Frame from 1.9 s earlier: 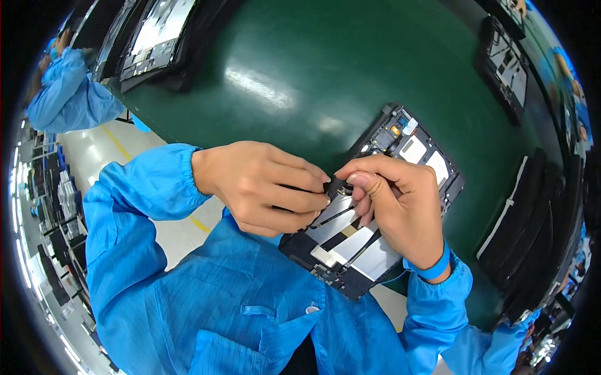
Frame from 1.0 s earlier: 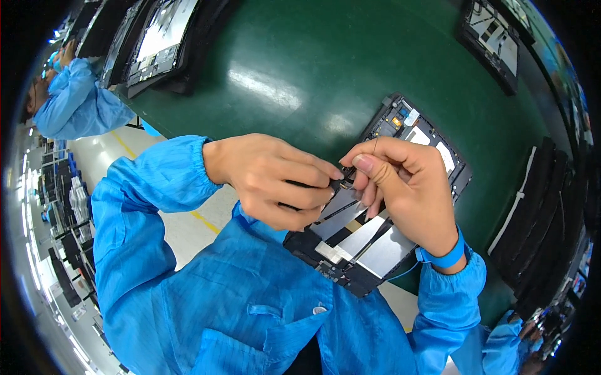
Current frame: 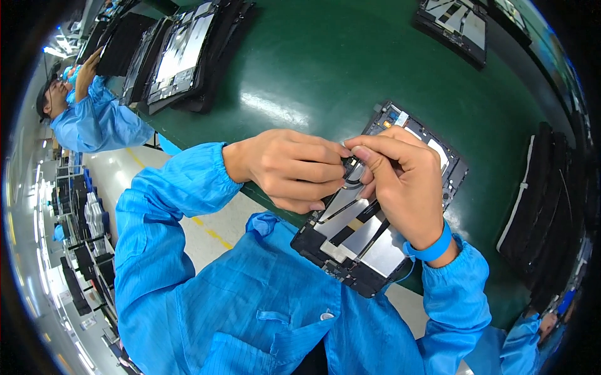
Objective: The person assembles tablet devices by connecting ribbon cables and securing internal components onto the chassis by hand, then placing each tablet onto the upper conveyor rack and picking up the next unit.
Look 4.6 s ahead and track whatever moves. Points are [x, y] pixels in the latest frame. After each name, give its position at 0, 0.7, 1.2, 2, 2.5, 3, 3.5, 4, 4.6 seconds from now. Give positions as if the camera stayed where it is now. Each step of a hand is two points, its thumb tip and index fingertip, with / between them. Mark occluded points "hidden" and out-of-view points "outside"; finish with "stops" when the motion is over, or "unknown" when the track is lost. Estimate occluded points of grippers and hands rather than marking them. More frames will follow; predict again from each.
open black tablet chassis: [379, 199] [380, 196] [378, 192] [375, 192] [376, 191] [376, 192] [370, 192] [385, 197] [466, 52]
left hand: [321, 200]/[333, 180] [326, 201]/[330, 182] [325, 193]/[331, 174] [328, 193]/[340, 163] [321, 202]/[334, 166] [340, 178]/[348, 150] [341, 180]/[363, 138] [320, 271]/[357, 246] [452, 91]/[470, 63]
right hand: [360, 152]/[351, 149] [358, 147]/[351, 141] [362, 137]/[356, 123] [372, 124]/[374, 116] [372, 124]/[374, 113] [373, 125]/[373, 115] [377, 133]/[377, 108] [409, 141]/[409, 111] [472, 137]/[478, 121]

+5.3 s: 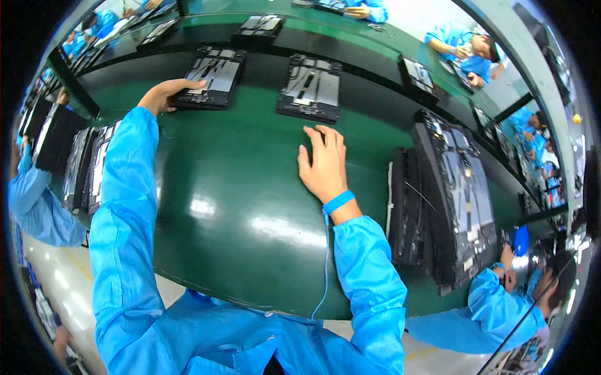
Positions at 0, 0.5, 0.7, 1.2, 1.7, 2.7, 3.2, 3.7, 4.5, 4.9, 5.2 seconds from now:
open black tablet chassis: [209, 78] [275, 233] [289, 269] [276, 269] [276, 262] [282, 263] [285, 262] [288, 264] [300, 264] stops
left hand: [203, 84]/[194, 92] [248, 249]/[246, 229] [270, 275]/[257, 282] [267, 235]/[269, 209] [267, 244]/[272, 213] [267, 245]/[269, 236] [263, 249]/[273, 241] [267, 255]/[274, 241] [282, 258]/[307, 223] [282, 274]/[289, 270] [280, 295]/[288, 284]
right hand: [304, 149]/[309, 129] [332, 195]/[337, 167] [324, 208]/[321, 192] [301, 229]/[306, 217] [314, 226]/[322, 222] [316, 251]/[329, 251] [311, 247]/[324, 252] [310, 257]/[328, 260] [338, 257]/[362, 261] [343, 263]/[363, 265] [344, 259]/[363, 263]

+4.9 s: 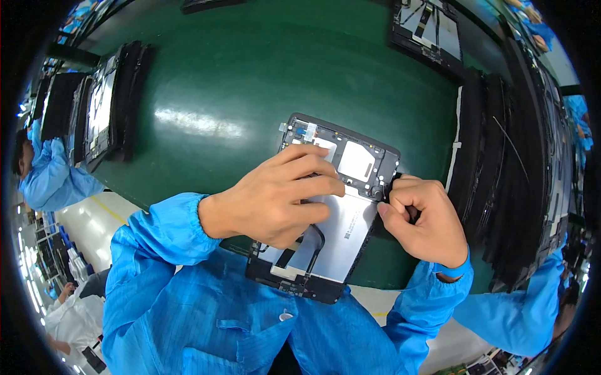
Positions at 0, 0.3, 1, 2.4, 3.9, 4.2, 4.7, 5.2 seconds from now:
open black tablet chassis: [325, 208] [325, 209] [324, 209] [320, 209] [323, 206] [320, 206] [307, 210] [298, 212]
left hand: [299, 218]/[308, 214] [293, 247]/[304, 235] [331, 220]/[361, 199] [335, 217]/[368, 181] [340, 210]/[362, 191] [333, 202]/[351, 181] [257, 185]/[262, 177] [237, 233]/[252, 233]
right hand: [383, 212]/[410, 221] [385, 207]/[410, 216] [384, 209]/[407, 219] [364, 168]/[371, 159] [371, 195]/[379, 141] [374, 190]/[385, 132] [293, 210]/[281, 201] [303, 215]/[284, 206]

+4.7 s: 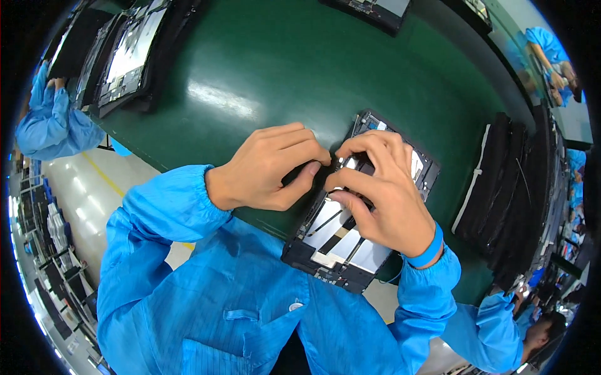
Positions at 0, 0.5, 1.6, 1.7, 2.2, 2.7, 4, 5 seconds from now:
left hand: [311, 168]/[321, 161] [286, 213]/[305, 215] [296, 221]/[304, 209] [296, 219]/[304, 207] [305, 205]/[312, 192] [304, 207]/[308, 194] [335, 177]/[333, 155] [302, 276]/[338, 245]
right hand: [344, 199]/[339, 188] [351, 205]/[338, 194] [356, 193]/[348, 179] [358, 190]/[349, 176] [361, 190]/[351, 174] [363, 181]/[353, 165] [364, 153]/[374, 138] [432, 147]/[448, 130]

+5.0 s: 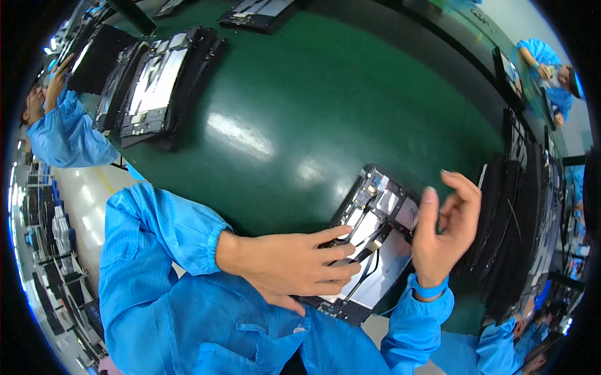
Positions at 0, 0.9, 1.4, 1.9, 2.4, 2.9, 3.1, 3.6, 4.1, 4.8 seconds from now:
open black tablet chassis: [362, 244] [390, 35] stops
open black tablet chassis: [258, 12] outside outside [363, 190] [375, 248] [367, 238] [365, 236] [365, 237] [365, 238] [372, 238]
left hand: [306, 310]/[340, 283] outside/[201, 7] outside [323, 190]/[320, 170] [336, 200]/[322, 200] [348, 213]/[344, 196] [349, 212]/[344, 195] [348, 212]/[344, 195] [350, 208]/[345, 195] [341, 214]/[354, 209]
right hand: [427, 195]/[442, 179] [425, 164]/[435, 142] [431, 168]/[442, 147] [471, 188]/[471, 166] [390, 200]/[390, 188] [396, 190]/[403, 187] [392, 193]/[399, 189] [391, 195]/[395, 193] [394, 212]/[404, 199] [392, 229]/[400, 220]

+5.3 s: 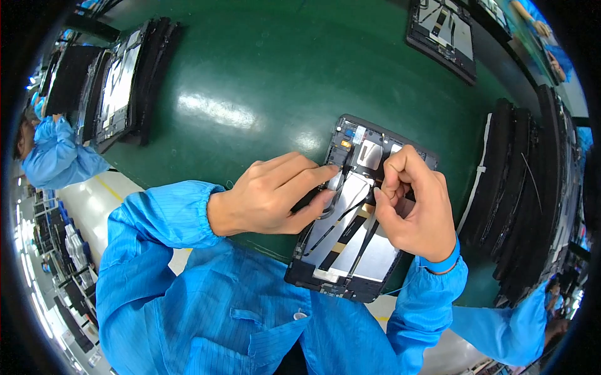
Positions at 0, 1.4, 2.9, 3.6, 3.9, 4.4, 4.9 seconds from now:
left hand: [321, 191]/[332, 171] [335, 204]/[382, 205] [369, 215]/[401, 196] [366, 216]/[401, 196] [360, 217]/[400, 197] [362, 217]/[401, 198] [374, 203]/[396, 183]
right hand: [382, 195]/[392, 186] [417, 206]/[423, 195] [423, 181]/[433, 175] [400, 165]/[406, 157] [417, 193]/[428, 138] [415, 199]/[426, 145] [417, 184]/[432, 141]

